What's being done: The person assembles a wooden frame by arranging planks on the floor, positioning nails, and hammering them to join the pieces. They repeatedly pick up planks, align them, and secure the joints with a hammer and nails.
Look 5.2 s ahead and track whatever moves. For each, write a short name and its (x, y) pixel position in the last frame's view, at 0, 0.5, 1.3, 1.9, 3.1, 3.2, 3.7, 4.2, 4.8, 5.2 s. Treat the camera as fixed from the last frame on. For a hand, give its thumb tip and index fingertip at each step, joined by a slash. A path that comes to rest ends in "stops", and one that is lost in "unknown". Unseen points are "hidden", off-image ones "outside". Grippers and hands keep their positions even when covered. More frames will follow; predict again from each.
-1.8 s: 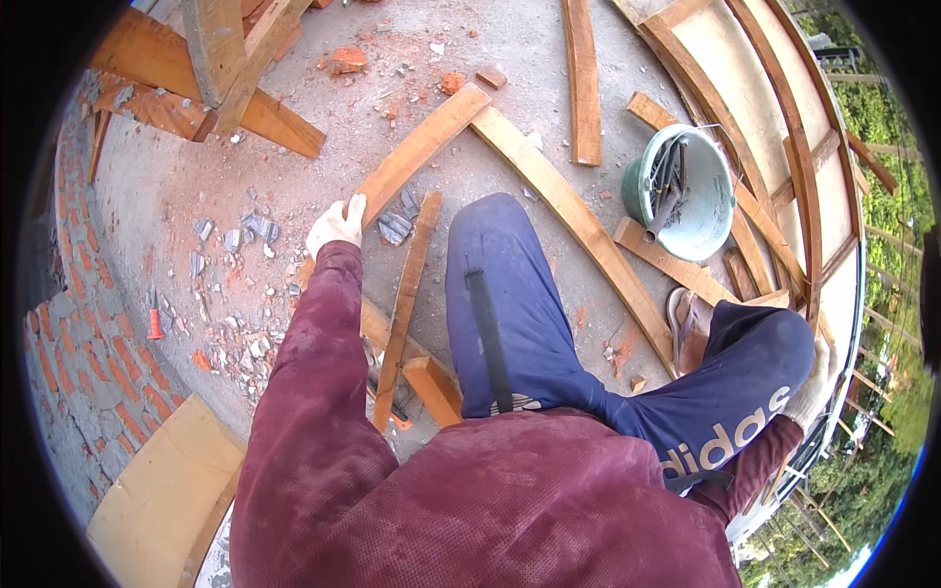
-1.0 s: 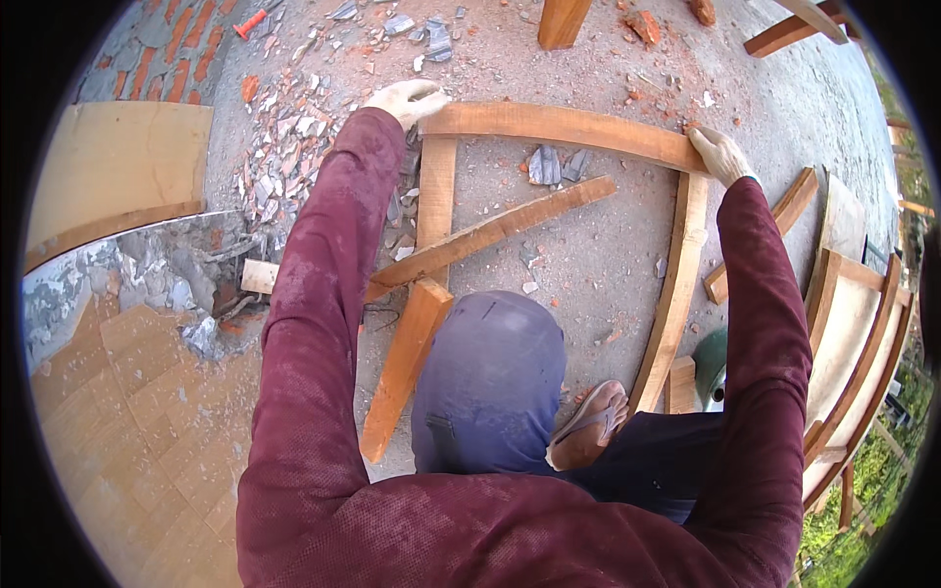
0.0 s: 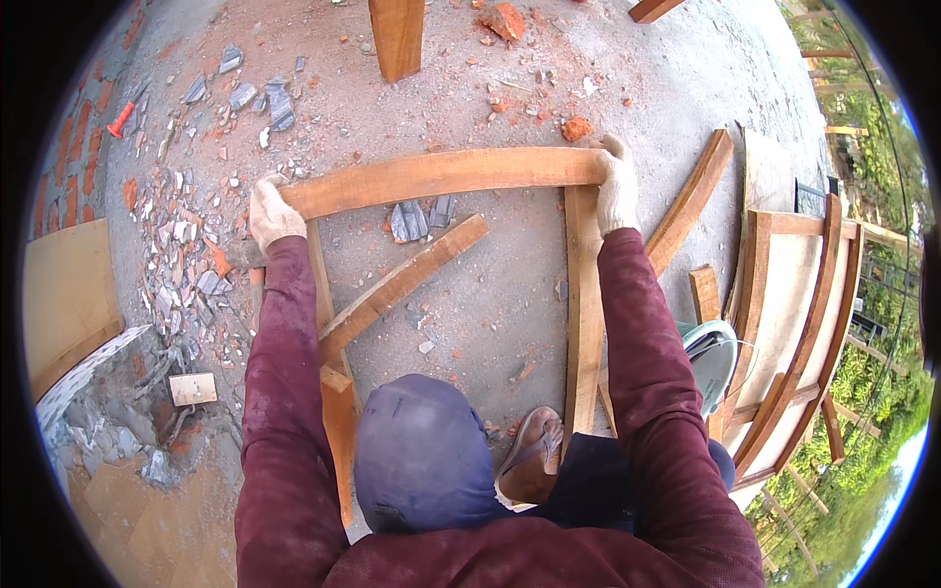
smooth light-brown plank: (441, 172) (444, 189) (426, 184) (427, 162) (430, 149) stops
weathered cement-stained plank: (400, 282) (400, 282) (400, 282) (400, 282) (441, 318) (474, 324) (476, 349) (477, 338) (459, 361) (467, 353)
reddish-orange plank: (338, 441) (338, 441) (338, 441) (338, 441) (253, 443) (248, 432) stops
left hand: (265, 183)/(278, 179) (239, 218)/(267, 205) (252, 207)/(281, 193) (267, 182)/(272, 177) (273, 442)/(223, 449) (269, 409)/(245, 389) (308, 341)/(298, 326) (302, 346)/(290, 327) (308, 361)/(294, 338) (301, 355)/(288, 336)
right hand: (601, 157)/(604, 134) (601, 167)/(597, 156) (605, 156)/(599, 152) (599, 130)/(600, 125) (506, 306)/(520, 270) (530, 306)/(542, 277) (517, 321)/(502, 306) (504, 344)/(473, 314) (521, 337)/(489, 300) (520, 346)/(494, 300)

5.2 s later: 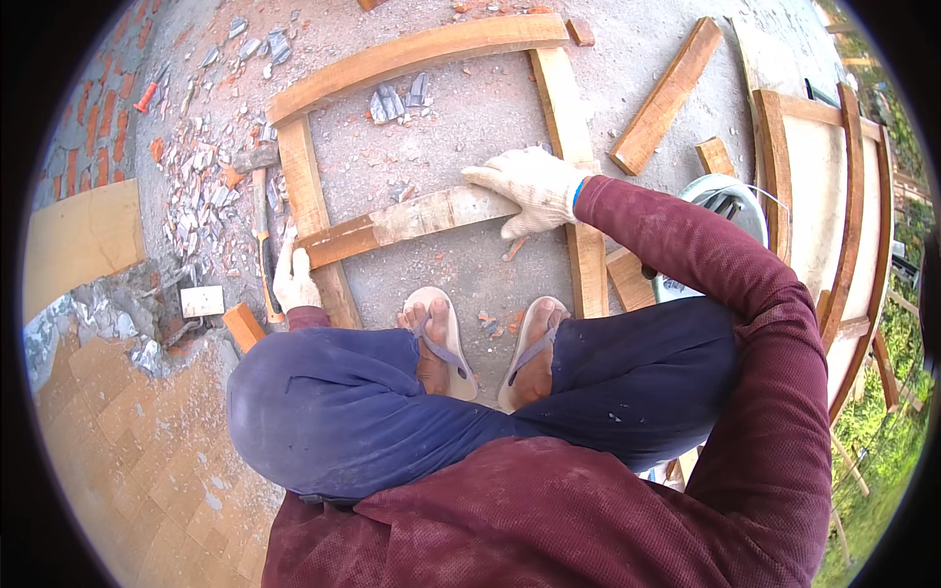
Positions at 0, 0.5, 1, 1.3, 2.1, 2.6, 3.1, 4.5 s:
weathered cement-stained plank: (441, 210) (472, 202) (473, 200) (467, 203) (261, 321) (261, 321) (435, 58) (676, 87)
reddish-orange plank: (244, 329) (244, 329) (244, 329) (244, 329) (244, 329) (295, 371) (160, 347) (424, 234)
short thick brown plank: (669, 96) (664, 97) (675, 83) (711, 96) (676, 83) (644, 122) stops
left hand: (299, 250)/(290, 235) (392, 209)/(388, 179) (402, 207)/(392, 194) (406, 208)/(395, 190) (436, 223)/(413, 175) (316, 381)/(272, 379) (199, 398)/(156, 368) (327, 267)/(326, 261)
right hand: (505, 213)/(474, 166) (635, 89)/(675, 83) (674, 73)/(669, 78) (721, 79)/(700, 80) (660, 87)/(668, 90) (504, 191)/(458, 147) (570, 55)/outside (622, 227)/(621, 222)

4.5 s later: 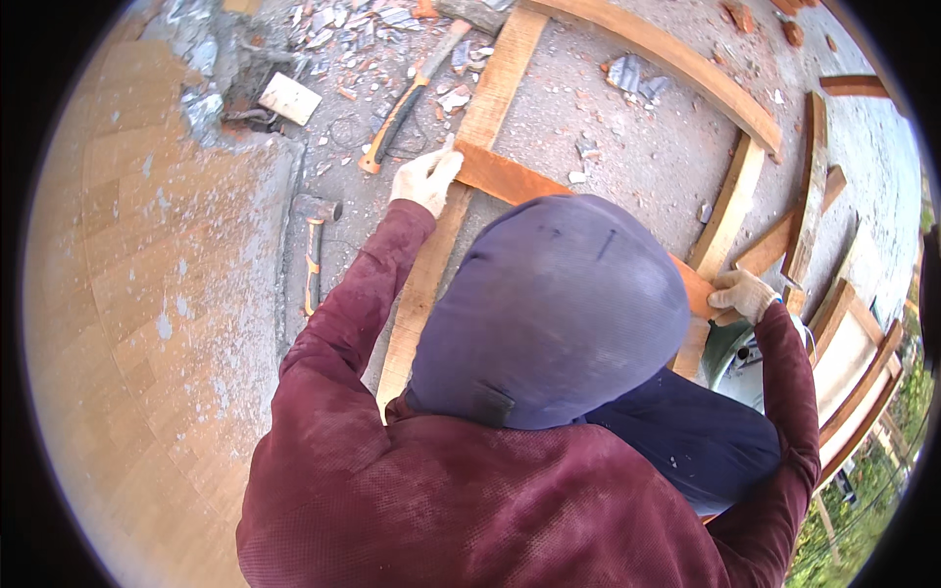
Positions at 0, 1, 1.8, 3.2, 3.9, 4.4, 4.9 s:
reddish-orange plank: (566, 196) (606, 244) (604, 248) hidden hidden (655, 268) (553, 213)
left hand: (452, 160)/(447, 153) (431, 145)/(423, 115) (556, 195)/(542, 190) unknown
right hand: (711, 300)/(708, 294) (705, 297)/(704, 295) (762, 267)/(756, 242) (585, 415)/(585, 417) (596, 423)/(595, 422) (791, 492)/(792, 474) (740, 376)/(747, 362)

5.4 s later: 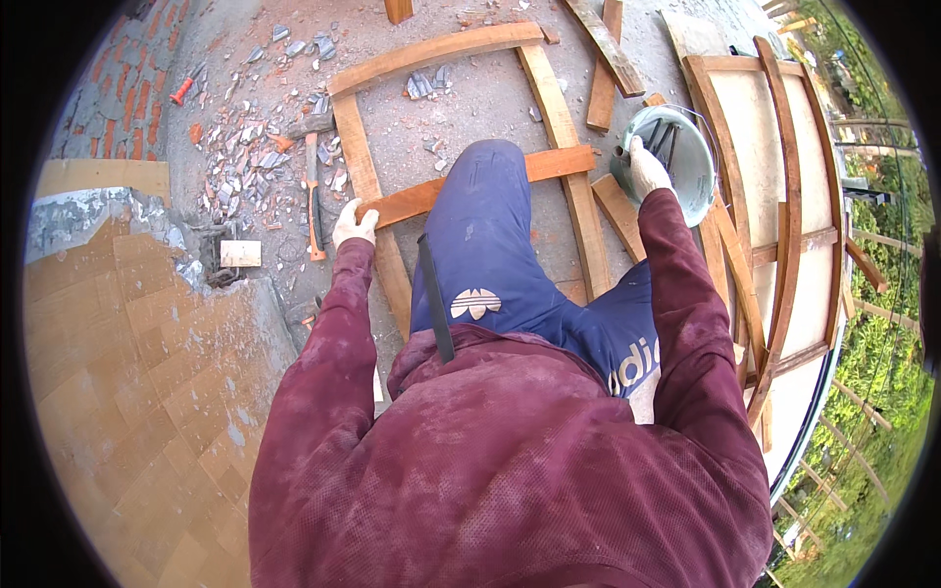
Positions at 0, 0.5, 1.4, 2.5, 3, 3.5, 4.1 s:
dark metal hatchet hammer: (629, 153) (702, 225) (646, 302) hidden (651, 306) (672, 319) (697, 337)
left hand: (372, 212)/(356, 199) (342, 201)/(324, 191) (637, 196)/(635, 192) (698, 139)/(693, 127) (625, 196)/(631, 194) (651, 192)/(650, 189) (556, 142)/(548, 145)
right hand: (632, 141)/(625, 148) (714, 252)/(712, 224) (623, 363)/(621, 354) (629, 353)/(634, 339) (641, 364)/(642, 350) (657, 355)/(655, 355) (685, 371)/(690, 353)

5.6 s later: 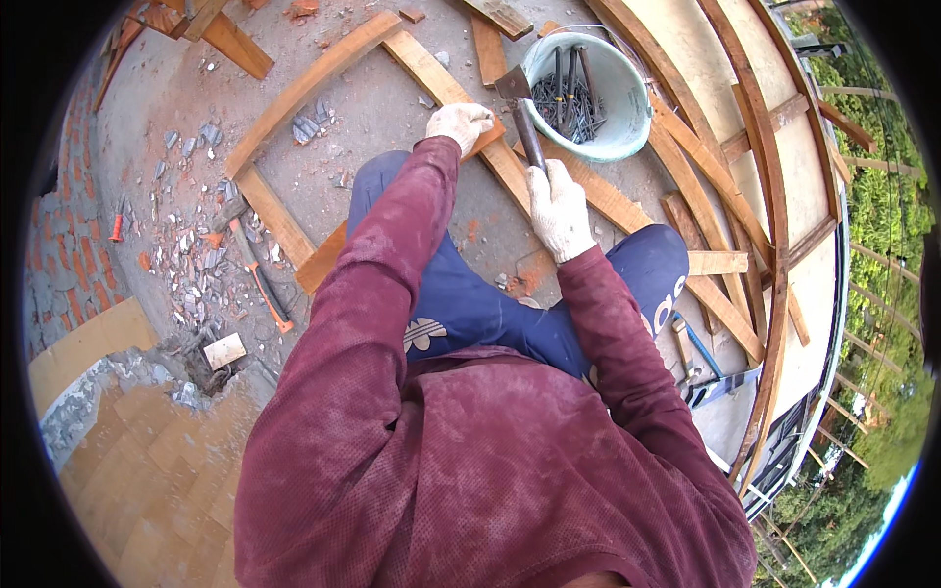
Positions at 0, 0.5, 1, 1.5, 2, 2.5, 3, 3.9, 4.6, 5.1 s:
dark metal hatchet hammer: (526, 129) (528, 122) (520, 127) (535, 142) (548, 135) (545, 132) (532, 136) (736, 71) (555, 128) (542, 141)
left hand: (489, 125)/(486, 118) (493, 128)/(491, 119) (446, 134)/(442, 129) (458, 129)/(451, 131) (462, 137)/(453, 132) (459, 121)/(450, 127) (455, 124)/(447, 127) (451, 136)/(449, 135) (450, 120)/(441, 130) (457, 127)/(450, 126)
right hand: (531, 174)/(536, 171) (533, 164)/(538, 160) (535, 170)/(541, 168) (545, 173)/(551, 169) (541, 165)/(552, 167) (542, 164)/(552, 166) (541, 168)/(549, 177) (662, 99)/(603, 56) (560, 161)/(566, 167) (562, 179)/(569, 185)

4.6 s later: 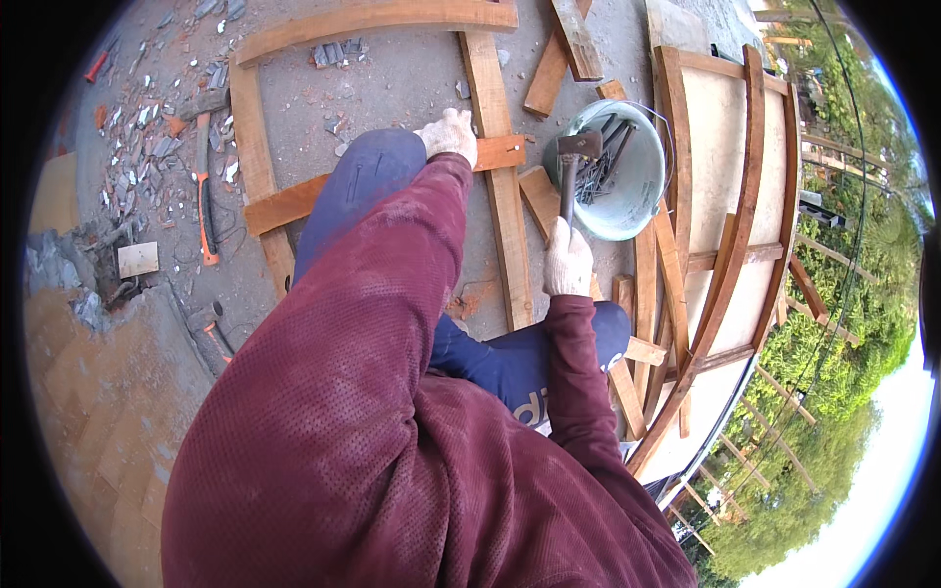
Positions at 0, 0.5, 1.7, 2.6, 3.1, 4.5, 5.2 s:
reddish-orange plank: (318, 194) (318, 193) (460, 146) (469, 154) (468, 152) (478, 153) (460, 153)
dark metal hatchet hammer: (569, 182) (548, 185) (551, 170) (535, 191) (740, 147) (641, 155) (854, 205)
left hand: (469, 117)/(452, 120) (472, 126)/(463, 121) (378, 138)/(366, 141) (374, 133)/(362, 138) (375, 135)/(364, 146) (386, 133)/(372, 143) (367, 130)/(352, 146)
right hand: (558, 216)/(558, 221) (549, 230)/(550, 235) (542, 219)/(536, 227) (527, 224)/(527, 234) (694, 193)/(640, 184) (616, 204)/(597, 212) (790, 246)/(741, 174)

